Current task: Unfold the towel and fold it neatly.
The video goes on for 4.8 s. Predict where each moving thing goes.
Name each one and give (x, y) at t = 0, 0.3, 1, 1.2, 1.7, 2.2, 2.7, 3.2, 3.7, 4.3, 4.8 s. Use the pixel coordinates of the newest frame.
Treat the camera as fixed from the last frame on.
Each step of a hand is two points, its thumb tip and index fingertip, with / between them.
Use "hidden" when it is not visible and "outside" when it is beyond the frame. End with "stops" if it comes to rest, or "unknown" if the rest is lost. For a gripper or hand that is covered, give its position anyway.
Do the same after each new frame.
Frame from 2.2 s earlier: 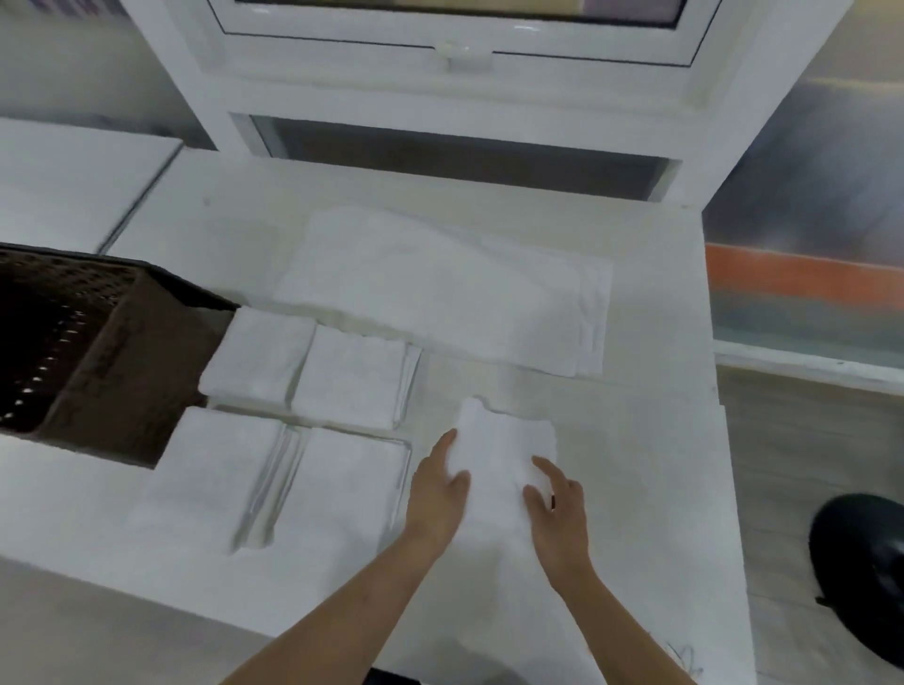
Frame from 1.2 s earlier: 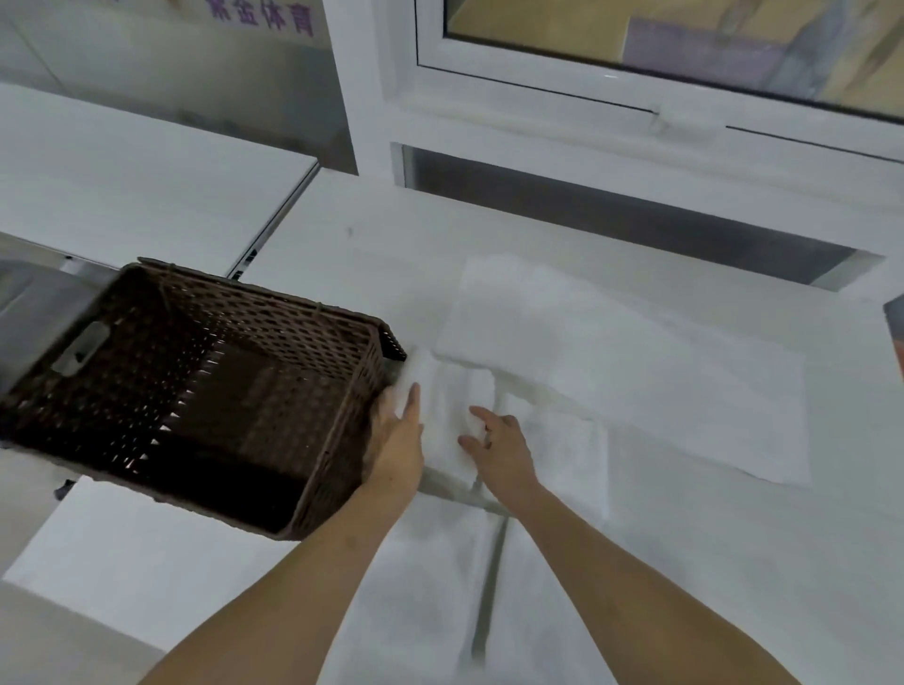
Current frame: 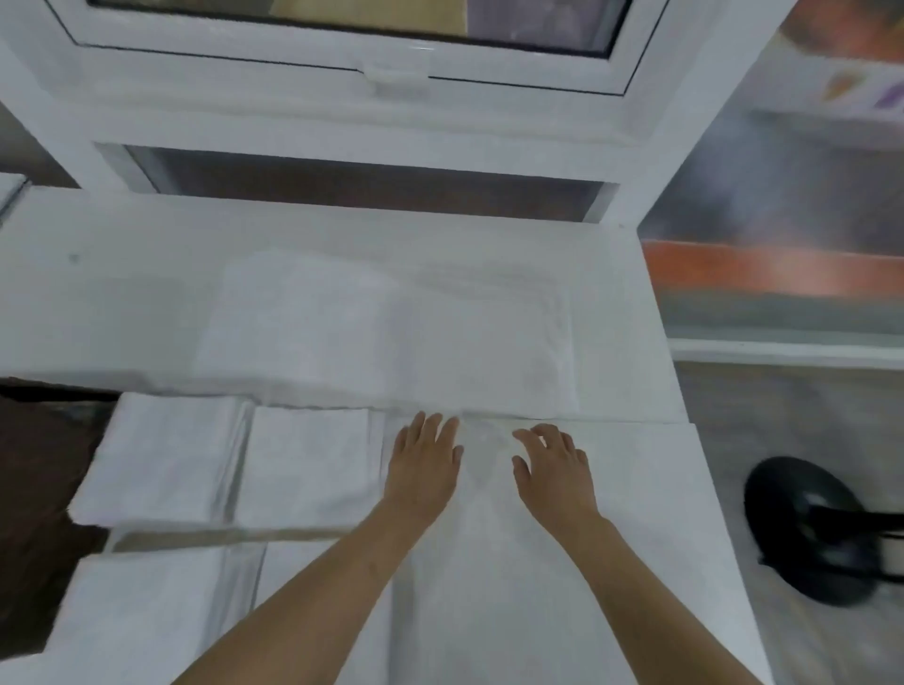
white towel: (388, 336) (388, 336) (388, 336) (397, 337) (412, 332) (408, 306) (526, 374) (676, 429) (853, 458) outside outside
left hand: (456, 444)/(451, 415) (532, 420)/(532, 404) (524, 408)/(528, 404) (519, 399)/(529, 398) (488, 342)/(515, 340) outside/(431, 11) unknown
right hand: (518, 459)/(517, 434) (585, 468)/(580, 439) (588, 475)/(583, 436) (587, 474)/(582, 436) (524, 367)/(537, 321) (476, 315)/(463, 308) (595, 499)/(629, 533) outside unknown

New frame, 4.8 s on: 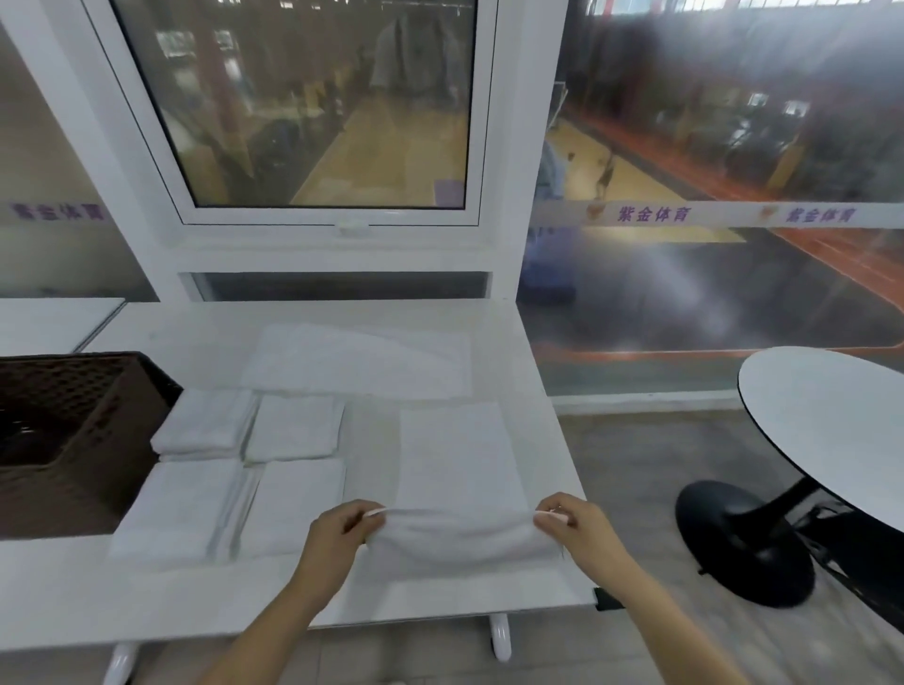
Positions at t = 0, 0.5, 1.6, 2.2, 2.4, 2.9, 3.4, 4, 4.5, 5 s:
white towel: (455, 487) (448, 457) (452, 462) (455, 465) (456, 465) (455, 466) (456, 463) (453, 471) (456, 485) (467, 438)
left hand: (378, 517)/(389, 518) (389, 419)/(394, 425) (399, 440)/(400, 433) (427, 535)/(424, 527) (418, 516)/(419, 526) (400, 467)/(406, 466) (404, 430)/(409, 428) (423, 485)/(428, 460) (435, 460)/(414, 463) (455, 412)/(457, 406)
right hand: (537, 517)/(542, 525) (513, 419)/(509, 420) (484, 425)/(479, 416) (502, 524)/(494, 510) (508, 528)/(501, 518) (512, 467)/(512, 463) (503, 433)/(503, 429) (479, 471)/(477, 449) (483, 488)/(489, 471) (484, 414)/(477, 418)

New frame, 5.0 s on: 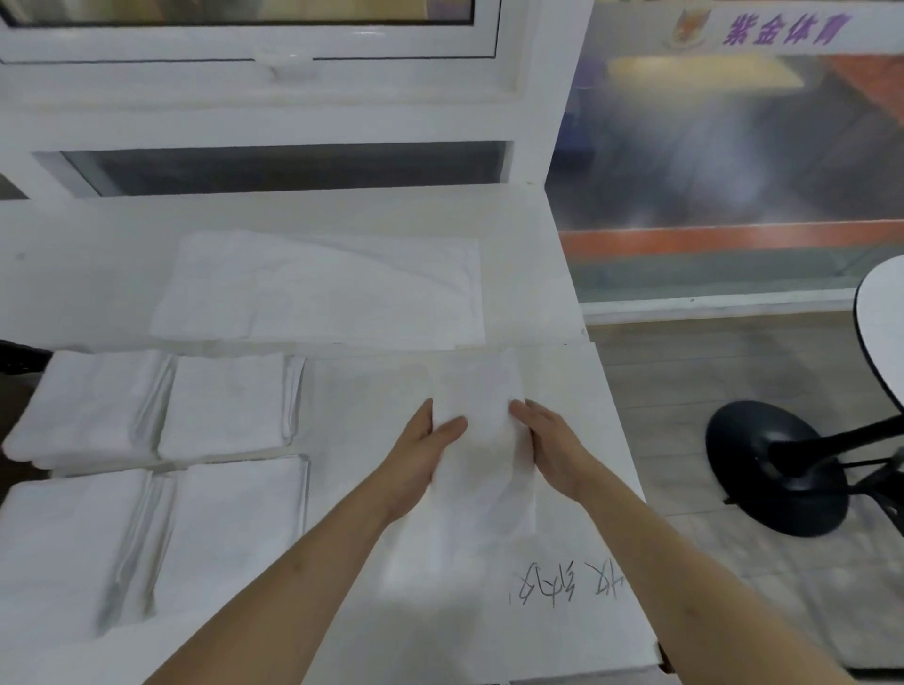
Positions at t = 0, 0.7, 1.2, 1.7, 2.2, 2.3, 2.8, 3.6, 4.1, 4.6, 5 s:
white towel: (483, 449) (474, 490) (465, 458) (466, 459) (472, 459) (472, 462) (480, 551) (281, 582) (214, 529) (210, 529) (221, 523)
left hand: (465, 419)/(466, 400) (430, 532)/(438, 515) (421, 461)/(407, 480) (457, 468)/(455, 437) (460, 467)/(444, 428) (454, 471)/(419, 440) (476, 556)/(464, 557) (221, 603)/(202, 601) (149, 528)/(130, 501) (206, 553)/(203, 503) (204, 545)/(218, 500)
right hand: (509, 406)/(496, 405) (538, 533)/(517, 522) (506, 456)/(528, 478) (483, 465)/(485, 428) (489, 467)/(491, 429) (489, 474)/(493, 437) (510, 567)/(506, 525) (324, 579)/(350, 519) (245, 526)/(274, 474) (228, 558)/(265, 503) (254, 545)/(273, 506)

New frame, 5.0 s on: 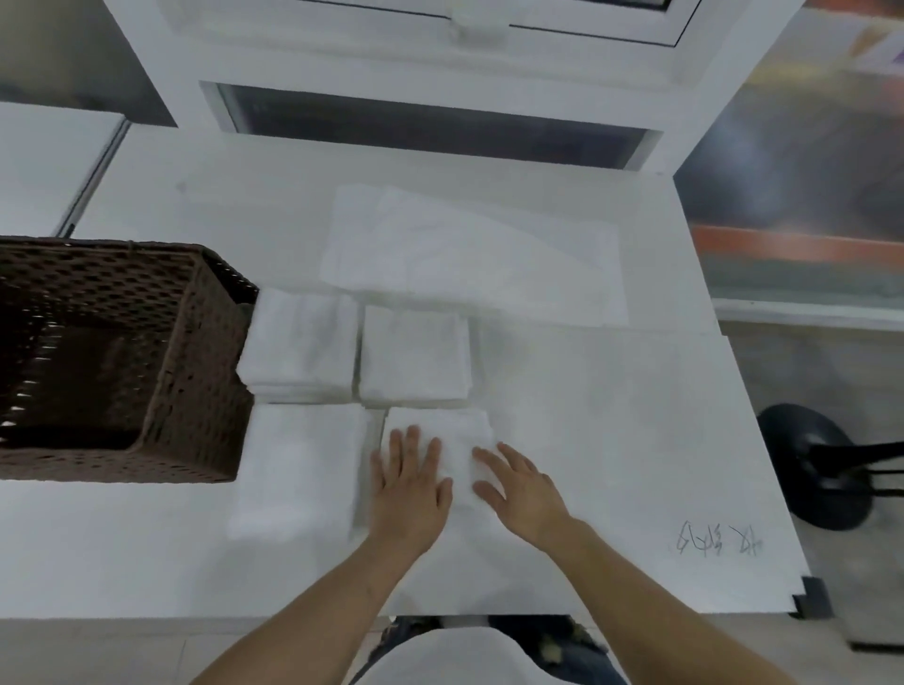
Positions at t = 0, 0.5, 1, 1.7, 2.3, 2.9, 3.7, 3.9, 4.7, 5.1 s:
white towel: (473, 257) (473, 257) (473, 257) (483, 254) (484, 250) (530, 232) (797, 215) (782, 249) outside (857, 609)
left hand: (444, 475)/(431, 438) (544, 379)/(532, 365) (618, 317)/(611, 311) (607, 323)/(601, 316) (597, 293)/(599, 283) (644, 203)/(646, 200) outside outside outside (758, 581)/(773, 626)
right hand: (478, 480)/(478, 448) (614, 390)/(609, 374) (652, 357)/(648, 338) (648, 365)/(648, 341) (643, 369)/(647, 343) (632, 283)/(659, 246) outside outside outside outside

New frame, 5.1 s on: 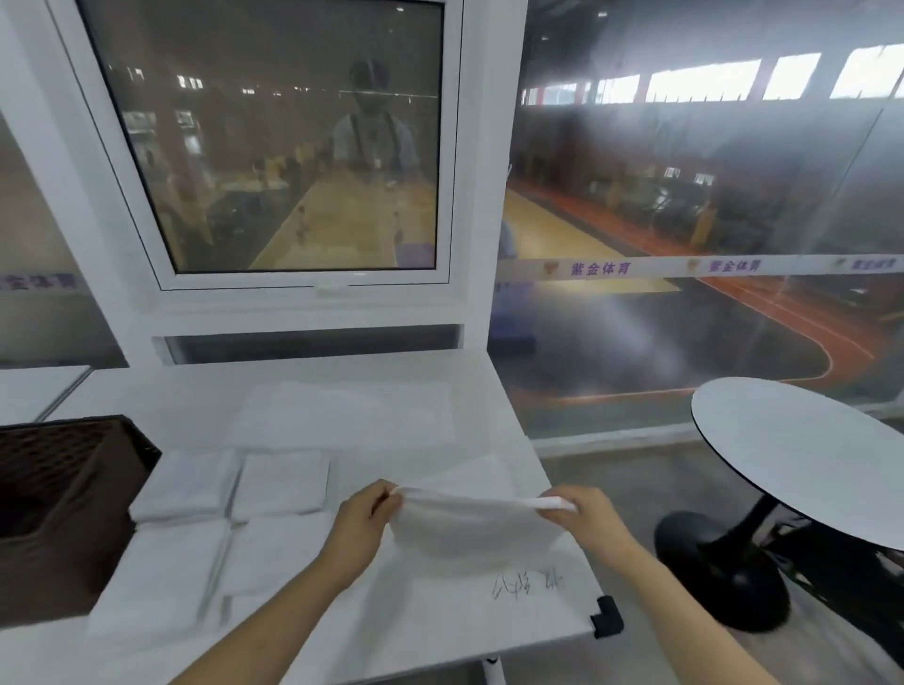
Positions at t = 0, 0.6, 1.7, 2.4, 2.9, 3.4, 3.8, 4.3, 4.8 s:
white towel: (466, 511) (491, 595) (465, 547) (466, 555) (470, 565) (473, 554) (469, 528) (464, 523) (460, 534)
left hand: (394, 495)/(398, 514) (410, 577)/(417, 597) (401, 498)/(401, 503) (423, 557)/(424, 552) (425, 674)/(429, 656) (415, 600)/(416, 600) (412, 523)/(418, 525) (413, 489)/(418, 495) (438, 552)/(435, 535)
right hand: (543, 512)/(541, 517) (562, 586)/(565, 588) (498, 474)/(500, 476) (503, 536)/(502, 529) (534, 644)/(526, 629) (538, 606)/(537, 605) (526, 526)/(522, 519) (511, 489)/(510, 484) (475, 520)/(469, 505)

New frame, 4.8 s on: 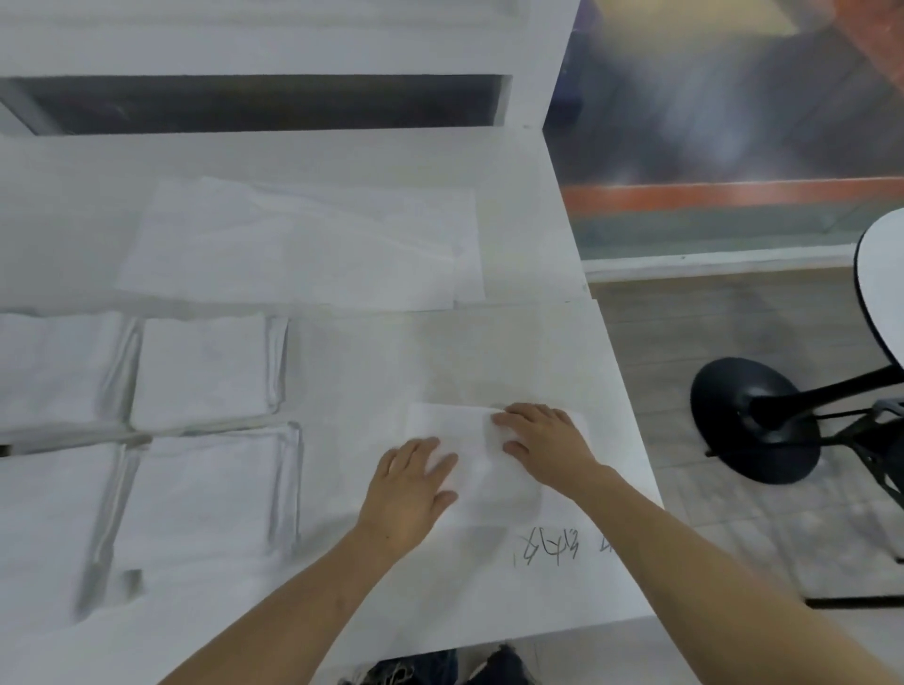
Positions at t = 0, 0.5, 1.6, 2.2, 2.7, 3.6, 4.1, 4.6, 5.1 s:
white towel: (483, 463) (498, 491) (529, 383) (503, 463) (496, 458) (497, 462) (494, 515) (356, 481) (169, 384)
left hand: (448, 493)/(446, 461) (455, 459)/(422, 435) (467, 403)/(471, 398) (456, 486)/(442, 498) (450, 464)/(452, 435) (469, 476)/(439, 441) (448, 514)/(445, 483) (298, 488)/(293, 447) (101, 393)/(95, 362)
right hand: (508, 445)/(499, 417) (531, 481)/(552, 468) (568, 404)/(567, 390) (550, 490)/(567, 506) (539, 446)/(558, 469) (530, 474)/(530, 437) (526, 524)/(531, 491) (394, 500)/(409, 465) (221, 398)/(258, 354)

